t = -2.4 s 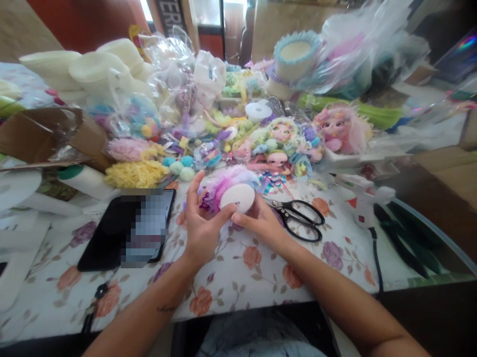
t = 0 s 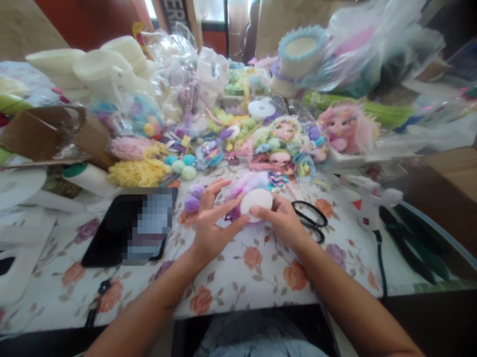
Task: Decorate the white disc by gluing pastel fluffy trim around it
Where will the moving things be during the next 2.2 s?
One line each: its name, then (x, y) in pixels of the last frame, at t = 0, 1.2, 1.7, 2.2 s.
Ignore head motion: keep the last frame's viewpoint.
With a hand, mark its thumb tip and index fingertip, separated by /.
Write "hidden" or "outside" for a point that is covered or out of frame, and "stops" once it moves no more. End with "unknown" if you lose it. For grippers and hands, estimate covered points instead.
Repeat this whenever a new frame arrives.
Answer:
right hand: (251, 208)/(249, 199) (248, 217)/(249, 204) (247, 219)/(247, 204) (249, 212)/(248, 201)

